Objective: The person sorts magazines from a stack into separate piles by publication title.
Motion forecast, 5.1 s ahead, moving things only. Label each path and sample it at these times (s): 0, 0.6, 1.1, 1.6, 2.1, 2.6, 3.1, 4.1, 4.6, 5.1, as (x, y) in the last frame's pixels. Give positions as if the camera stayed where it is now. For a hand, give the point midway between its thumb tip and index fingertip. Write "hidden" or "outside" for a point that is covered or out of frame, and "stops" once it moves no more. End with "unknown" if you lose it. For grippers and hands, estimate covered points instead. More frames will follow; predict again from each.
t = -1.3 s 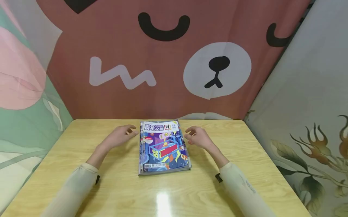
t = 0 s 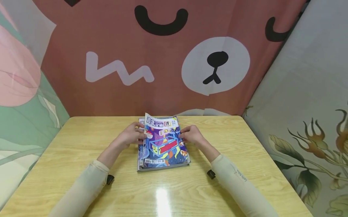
purple illustrated magazine: (164, 140) (163, 135) (165, 129) (179, 122) (197, 124) (203, 130) (204, 132) stops
left hand: (147, 131) (145, 127) (148, 120) (160, 112) (178, 116) (187, 123) (190, 125) (184, 114) (163, 118) (141, 124)
right hand: (181, 134) (182, 133) (186, 128) (200, 120) (216, 120) (221, 126) (221, 128) (217, 120) (198, 123) (180, 130)

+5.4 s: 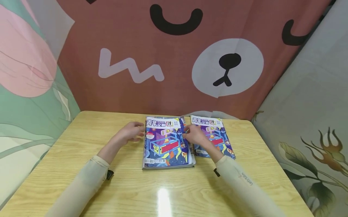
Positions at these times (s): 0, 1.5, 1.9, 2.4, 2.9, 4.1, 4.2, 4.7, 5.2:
purple illustrated magazine: (165, 141) (162, 141) (163, 141) (164, 135) (167, 136) (207, 139) (210, 139) (214, 138) (213, 136)
left hand: (145, 127) (150, 127) (149, 127) (150, 124) (150, 123) (190, 128) (192, 128) (196, 133) (198, 130)
right hand: (184, 134) (183, 136) (184, 135) (185, 134) (188, 131) (226, 135) (228, 135) (231, 133) (230, 132)

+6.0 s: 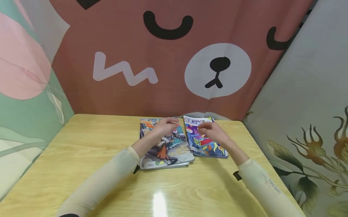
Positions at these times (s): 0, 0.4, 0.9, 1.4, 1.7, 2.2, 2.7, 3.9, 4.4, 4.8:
gray comic magazine with orange title: (165, 142) (165, 142) (164, 140) (164, 140) (165, 140) (164, 137) (163, 131) (129, 126) (113, 133) (109, 136)
left hand: (179, 124) (156, 125) (143, 130) (142, 130) (144, 130) (146, 128) (143, 122) (108, 117) (96, 124) (92, 124)
right hand: (200, 129) (186, 130) (183, 135) (183, 135) (184, 132) (183, 132) (182, 128) (157, 120) (139, 127) (133, 128)

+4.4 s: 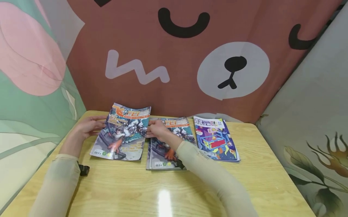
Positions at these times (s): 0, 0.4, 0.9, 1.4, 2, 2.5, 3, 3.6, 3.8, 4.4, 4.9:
gray comic magazine with orange title: (172, 143) (172, 143) (172, 143) (172, 143) (172, 143) (174, 142) (172, 142) (169, 142) (166, 140) (139, 134) (122, 133)
left hand: (107, 121) (103, 121) (108, 119) (134, 122) (150, 135) (151, 137) (151, 137) (150, 134) (147, 132) (124, 124) (106, 123)
right hand: (149, 126) (144, 127) (147, 126) (165, 123) (192, 133) (193, 137) (194, 134) (191, 133) (187, 132) (160, 128) (143, 130)

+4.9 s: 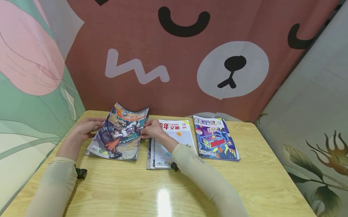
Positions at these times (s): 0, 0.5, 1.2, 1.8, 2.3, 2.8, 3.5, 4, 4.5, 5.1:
white magazine with red title: (175, 142) (175, 142) (175, 142) (175, 142) (175, 142) (175, 142) (175, 142) (175, 142) (175, 141) (183, 135)
left hand: (106, 122) (102, 123) (117, 119) (144, 130) (152, 137) (154, 138) (154, 138) (156, 139) (159, 138) (165, 135)
right hand: (143, 129) (143, 132) (150, 130) (176, 132) (191, 137) (195, 142) (193, 140) (194, 138) (194, 138) (203, 132)

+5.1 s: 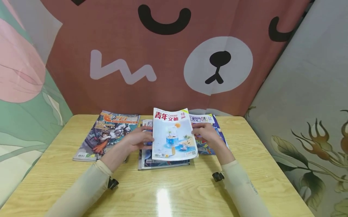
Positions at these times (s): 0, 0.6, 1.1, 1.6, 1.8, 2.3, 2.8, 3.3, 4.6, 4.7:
white magazine with red title: (173, 133) (200, 128) (206, 132) stops
purple illustrated magazine: (150, 152) (150, 152) (169, 141) (169, 140) (169, 140) (169, 140) (168, 139) (163, 139) (166, 139) (167, 137)
left hand: (155, 134) (183, 130) (190, 132) (188, 125) (180, 122) (155, 126) (149, 127) stops
right hand: (193, 129) (218, 122) (225, 126) (225, 124) (218, 122) (190, 122) (182, 129) (181, 130) (184, 129) (185, 128)

